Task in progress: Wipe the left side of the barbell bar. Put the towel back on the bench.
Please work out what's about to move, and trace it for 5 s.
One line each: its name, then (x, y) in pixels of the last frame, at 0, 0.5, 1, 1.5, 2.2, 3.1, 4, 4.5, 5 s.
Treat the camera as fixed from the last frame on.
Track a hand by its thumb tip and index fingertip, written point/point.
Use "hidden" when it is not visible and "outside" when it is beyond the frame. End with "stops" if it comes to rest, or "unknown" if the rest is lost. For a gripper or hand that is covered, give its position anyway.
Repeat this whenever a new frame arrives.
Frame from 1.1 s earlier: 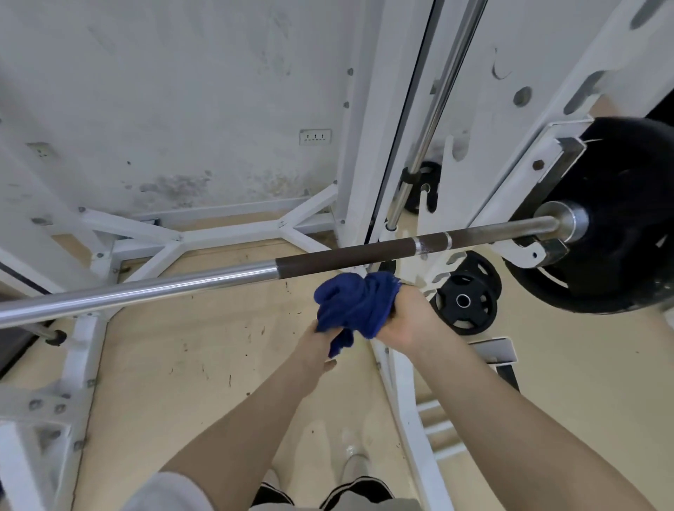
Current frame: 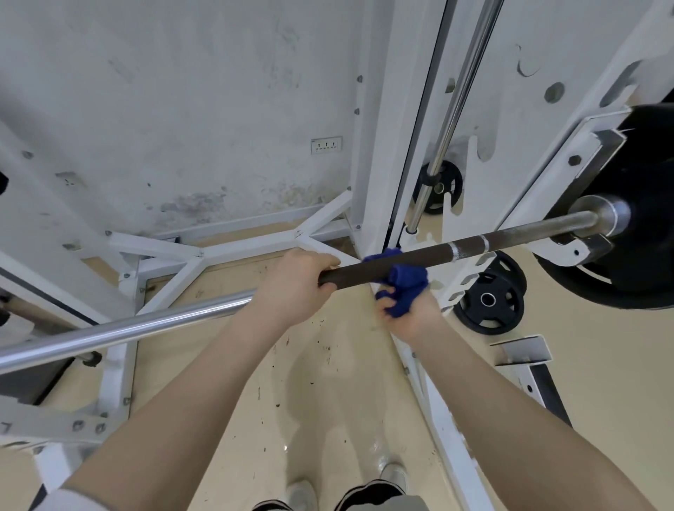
blue towel: (402, 282) (418, 279) (375, 291) (429, 350) outside outside hidden outside outside
left hand: (327, 279)/(333, 274) (319, 280)/(334, 280) (316, 279)/(337, 272) (407, 327)/(401, 292) outside outside unknown
right hand: (399, 279)/(388, 272) (419, 278)/(411, 267) (379, 293)/(369, 289) (443, 313)/(423, 317) (312, 470)/(331, 464) unknown

